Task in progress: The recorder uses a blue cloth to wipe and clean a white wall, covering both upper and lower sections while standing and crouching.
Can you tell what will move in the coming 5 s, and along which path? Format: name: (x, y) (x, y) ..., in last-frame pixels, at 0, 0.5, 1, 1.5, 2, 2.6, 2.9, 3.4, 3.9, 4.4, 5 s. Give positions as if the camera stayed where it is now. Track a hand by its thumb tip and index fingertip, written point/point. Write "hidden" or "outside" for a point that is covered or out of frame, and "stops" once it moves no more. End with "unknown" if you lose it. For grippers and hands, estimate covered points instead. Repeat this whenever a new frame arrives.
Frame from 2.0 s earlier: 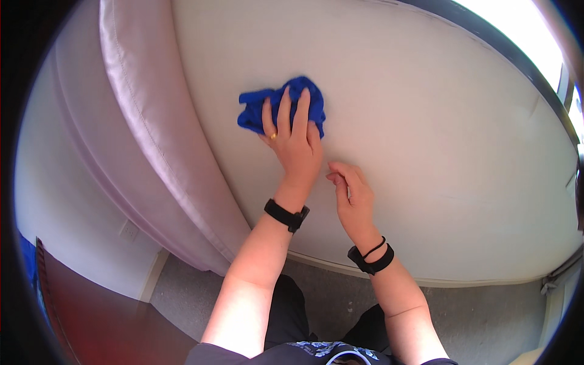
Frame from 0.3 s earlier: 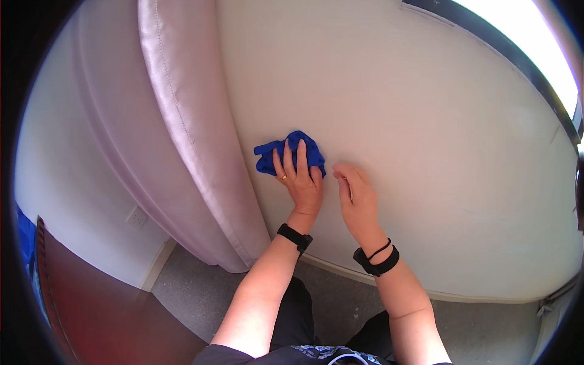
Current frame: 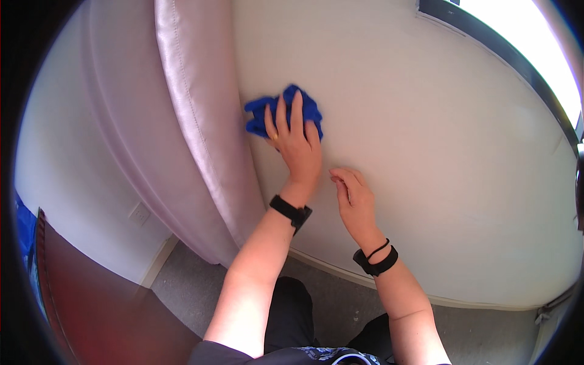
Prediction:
blue cloth: (286, 114) (273, 150) (263, 124) (255, 138) (263, 205) (266, 134) (281, 176) (288, 202) (322, 160) (325, 215) (378, 166)
left hand: (309, 122)/(301, 95) (293, 155)/(279, 135) (284, 125)/(266, 106) (272, 140)/(256, 123) (266, 202)/(251, 196) (287, 131)/(267, 116) (300, 176)/(280, 160) (303, 198)/(281, 188) (344, 172)/(337, 148) (334, 228)/(351, 227) (392, 184)/(410, 169)
right hand: (343, 182)/(337, 172) (337, 182)/(331, 173) (336, 183)/(331, 174) (337, 202)/(332, 196) (349, 232)/(345, 225) (368, 226)/(364, 219) (377, 236)/(374, 229) (379, 242)/(376, 236) (387, 244)/(384, 239) (391, 247)/(388, 241) (405, 251)/(402, 245)

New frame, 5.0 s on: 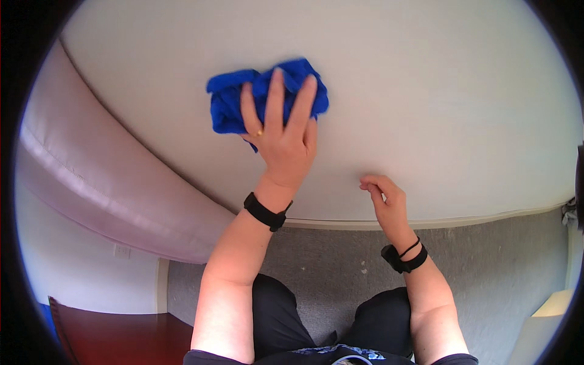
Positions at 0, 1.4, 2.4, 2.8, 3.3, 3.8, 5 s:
blue cloth: (266, 98) (363, 152) (410, 101) (393, 169) (453, 71) (424, 164) (438, 167)
left hand: (302, 111)/(310, 80) (375, 170)/(395, 161) (431, 127)/(452, 109) (395, 189)/(415, 184) (470, 108)/(492, 94) (424, 186)/(440, 178) (437, 188)/(455, 181)
right hand: (375, 186)/(368, 180) (400, 189)/(395, 185) (419, 196)/(414, 191) (420, 200)/(415, 195) (427, 201)/(423, 196) (431, 203)/(425, 198) (443, 208)/(439, 201)

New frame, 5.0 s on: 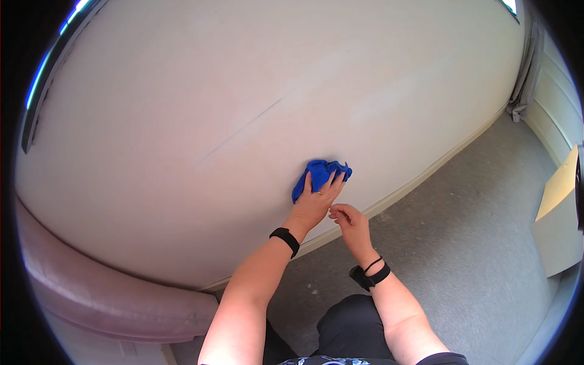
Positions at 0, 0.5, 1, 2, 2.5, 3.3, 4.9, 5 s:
blue cloth: (320, 178) (325, 104) (357, 112) (378, 82) (391, 149) (410, 108) (442, 74) (443, 78)
left hand: (330, 197)/(345, 181) (353, 133)/(361, 110) (379, 142)/(385, 114) (310, 178)/(316, 155) (319, 174)/(320, 151) (343, 165)/(354, 142) (361, 153)/(376, 128) (361, 153)/(377, 127)
right hand: (341, 212)/(335, 208) (357, 142)/(365, 117) (375, 131)/(380, 115) (371, 93)/(382, 62) (401, 141)/(411, 137) (416, 101)/(424, 94) (443, 64)/(449, 65) (444, 67)/(449, 69)

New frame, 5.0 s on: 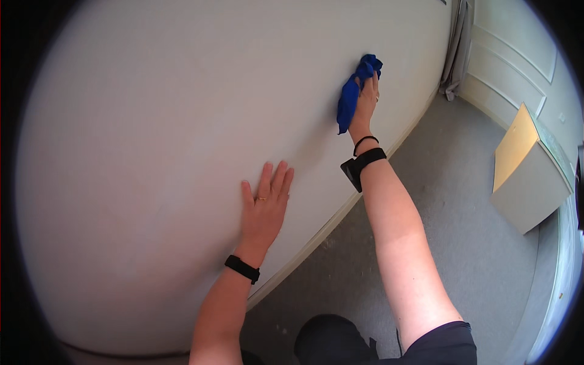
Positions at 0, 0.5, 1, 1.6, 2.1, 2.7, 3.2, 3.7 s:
blue cloth: (359, 90) (349, 172) (342, 161) (331, 152) (275, 196) (280, 192) (343, 162) (338, 163)
right hand: (358, 79)/(364, 78) (354, 162)/(355, 159) (343, 151)/(352, 146) (326, 144)/(333, 146) (259, 203)/(283, 186) (276, 207)/(290, 176) (339, 167)/(351, 144) (333, 168)/(347, 146)

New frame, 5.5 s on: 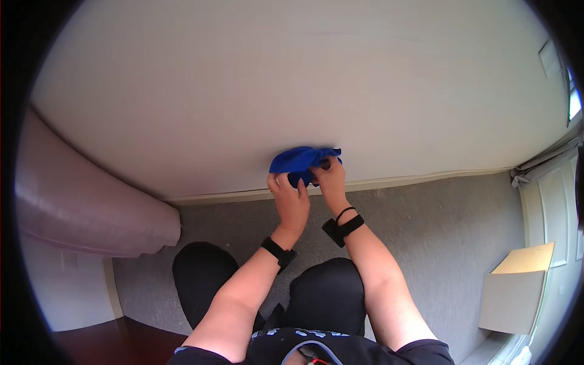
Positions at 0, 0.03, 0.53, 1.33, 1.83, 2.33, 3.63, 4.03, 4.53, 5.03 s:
blue cloth: (305, 163) (301, 162) (298, 112) (257, 133) (245, 150) (237, 158) (177, 151) (191, 154) (189, 175) (170, 172)
left hand: (305, 181)/(297, 166) (302, 181)/(292, 166) (315, 141)/(321, 115) (300, 152)/(272, 130) (275, 153)/(254, 145) (255, 160)/(231, 153) (184, 143)/(161, 144) (205, 148)/(183, 148) (191, 166)/(174, 172) (173, 163)/(156, 166)
right hand: (313, 165)/(321, 160) (310, 165)/(319, 162) (320, 123)/(322, 116) (283, 142)/(283, 125) (261, 154)/(254, 135) (260, 161)/(254, 143) (252, 174)/(249, 169) (252, 177)/(248, 172) (247, 177)/(244, 169) (241, 177)/(238, 168)

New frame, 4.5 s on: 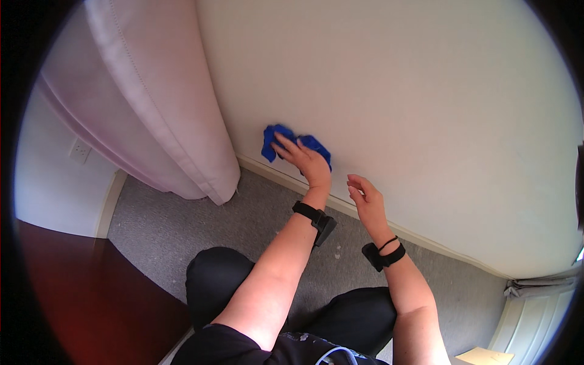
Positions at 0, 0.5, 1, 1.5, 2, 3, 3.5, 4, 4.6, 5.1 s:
blue cloth: (294, 148) (274, 130) (259, 118) (251, 135) (313, 173) (255, 145) (328, 192) (282, 169) (372, 203) (415, 200)
left hand: (302, 140)/(276, 133) (284, 124)/(261, 114) (266, 110)/(242, 101) (242, 127)/(228, 128) (309, 161)/(295, 168) (239, 137)/(234, 137) (322, 182)/(314, 187) (269, 162)/(271, 161) (368, 192)/(355, 196) (413, 201)/(402, 195)
right hand: (354, 187)/(353, 177) (349, 185)/(348, 173) (342, 187)/(340, 177) (347, 193)/(344, 184) (371, 198)/(369, 192) (366, 199)/(363, 195) (375, 208)/(372, 204) (371, 207)/(368, 204) (387, 221)/(385, 218) (422, 207)/(424, 204)

